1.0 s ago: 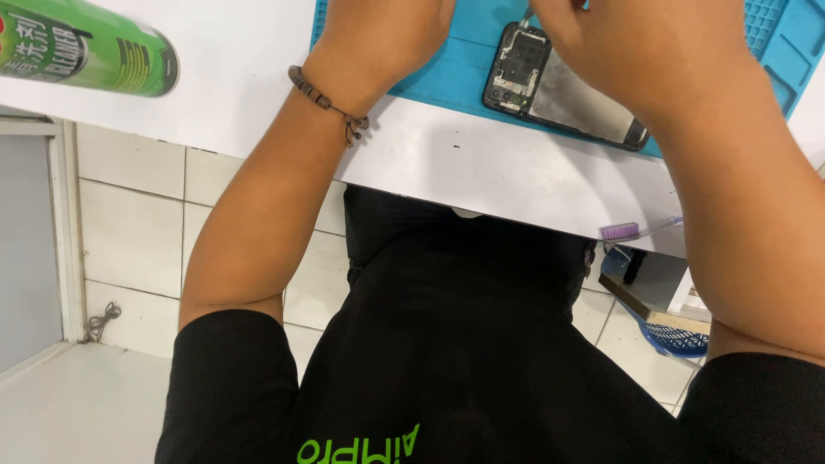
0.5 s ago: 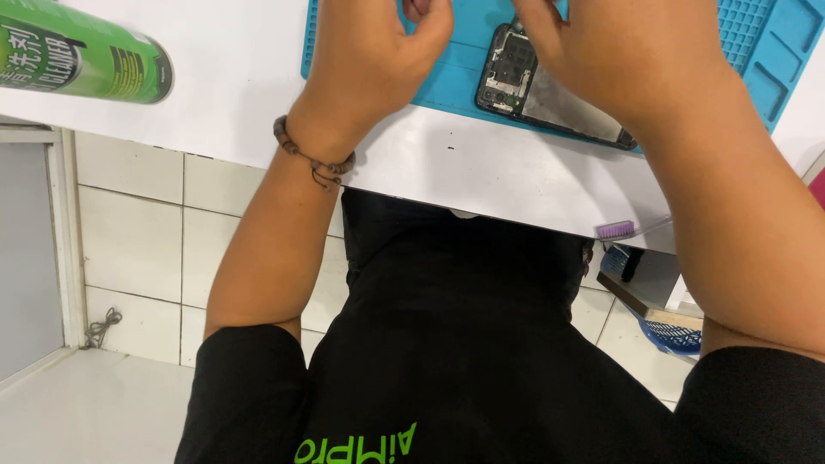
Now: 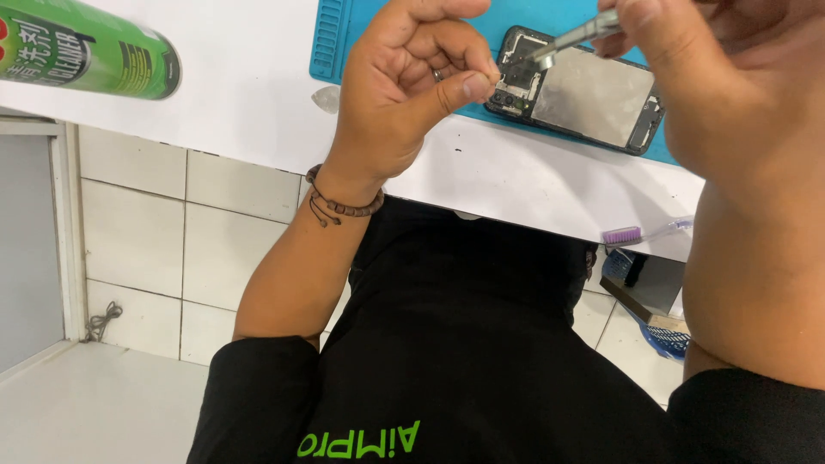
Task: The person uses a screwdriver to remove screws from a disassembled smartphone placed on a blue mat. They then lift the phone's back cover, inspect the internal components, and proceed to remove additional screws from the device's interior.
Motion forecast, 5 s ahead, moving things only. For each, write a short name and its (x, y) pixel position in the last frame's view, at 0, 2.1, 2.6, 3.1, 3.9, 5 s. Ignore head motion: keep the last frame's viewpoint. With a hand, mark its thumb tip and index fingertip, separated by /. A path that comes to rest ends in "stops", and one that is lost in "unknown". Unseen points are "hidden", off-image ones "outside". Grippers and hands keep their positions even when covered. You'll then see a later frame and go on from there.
silver precision screwdriver: (603, 24) (540, 44) (542, 37) (545, 30) (663, 50) (535, 71)
left hand: (483, 78)/(469, 9) (432, 39)/(434, 21) unknown
right hand: outside/(622, 10) (511, 62)/(539, 26) unknown

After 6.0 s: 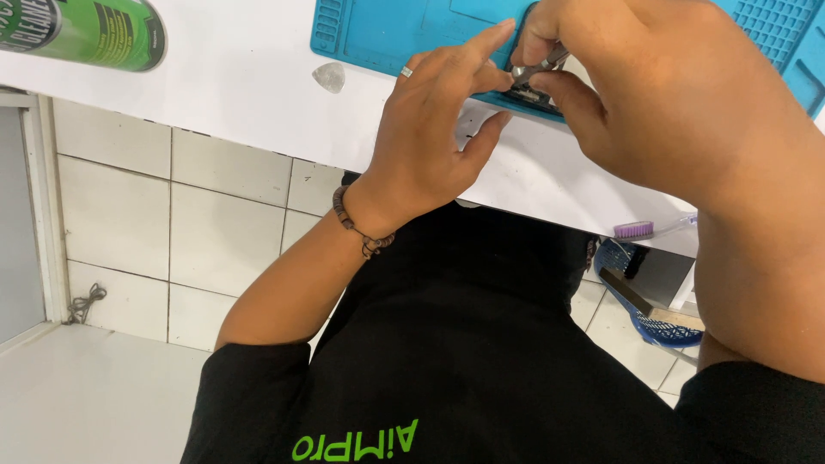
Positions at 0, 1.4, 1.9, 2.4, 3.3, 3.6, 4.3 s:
silver precision screwdriver: (552, 58) (544, 67) (541, 65) (543, 62) (717, 38) (707, 52) (626, 57)
left hand: (504, 111)/(505, 28) (466, 51)/(453, 8) unknown
right hand: (550, 65)/(543, 57) (501, 76)/(557, 39) (531, 73)/(553, 40) (518, 72)/(551, 28) (681, 25)/(773, 9) (655, 38)/(760, 38) (592, 75)/(624, 50)

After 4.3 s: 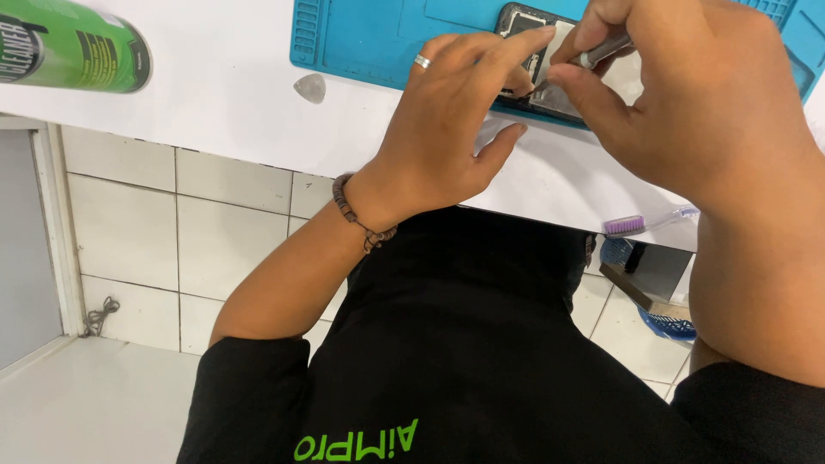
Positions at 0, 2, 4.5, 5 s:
silver precision screwdriver: (598, 53) (586, 58) outside hidden
left hand: (521, 130)/(544, 39) outside/(458, 12) unknown
right hand: (567, 73)/(594, 47) (559, 71)/(589, 31) outside unknown

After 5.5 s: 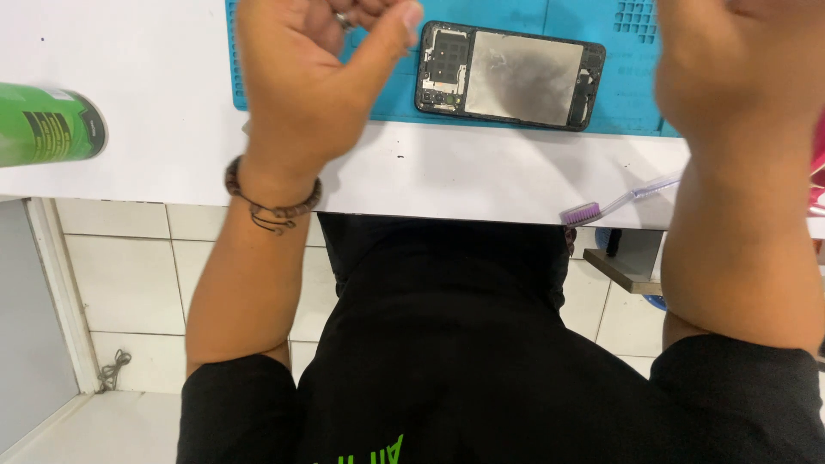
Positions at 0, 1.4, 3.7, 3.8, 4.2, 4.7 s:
silver precision screwdriver: hidden (732, 36) (619, 28) (652, 7) outside (714, 22)
left hand: (427, 8)/(416, 20) (593, 63)/(590, 23) unknown
right hand: outside/(662, 12) (699, 29)/(738, 41) (636, 1)/(671, 10) outside/(676, 33) (694, 3)/(682, 34) (751, 7)/(691, 33)

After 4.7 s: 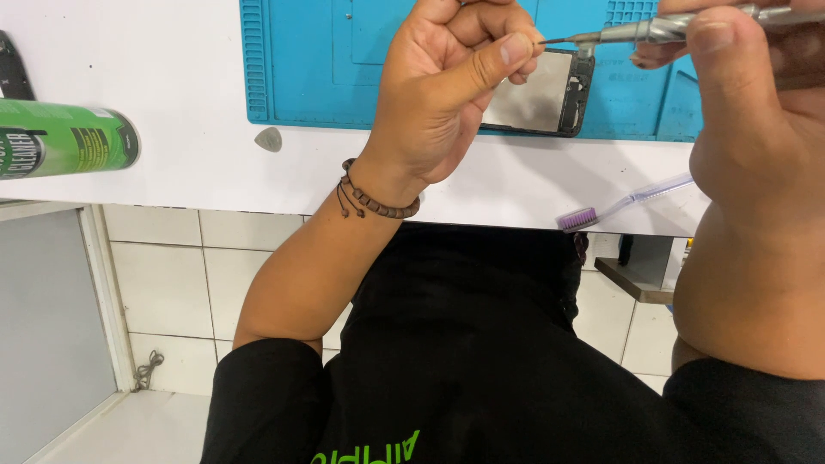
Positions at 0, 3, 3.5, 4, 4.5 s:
silver precision screwdriver: (683, 26) (658, 20) (652, 24) (718, 56) (702, 67)
left hand: (521, 44)/(518, 0) outside/(374, 17) (558, 87)/(550, 40) (541, 72)/(537, 42) (542, 70)/(531, 38)
right hand: (715, 10)/(664, 37) (624, 23)/(686, 32) (624, 16)/(673, 27) (715, 34)/(711, 46) (669, 64)/(752, 51)

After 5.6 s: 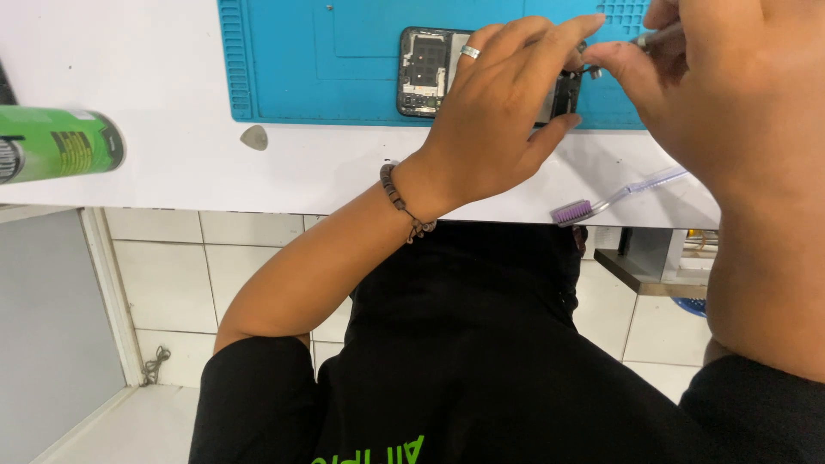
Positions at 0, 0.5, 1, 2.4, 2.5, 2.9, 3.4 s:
silver precision screwdriver: (657, 39) (672, 42) (660, 42) (717, 67) (715, 67) (705, 72) (666, 55)
left hand: (571, 112)/(592, 24) (323, 12)/(310, 23) outside (538, 84)/(529, 22) (535, 82)/(528, 22) (538, 80)/(530, 20) (570, 130)/(602, 30)
right hand: (592, 54)/(657, 31) (616, 44)/(656, 8) (615, 50)/(659, 21) (687, 51)/(782, 30) (686, 52)/(783, 35) (674, 68)/(770, 59) (627, 68)/(661, 49)

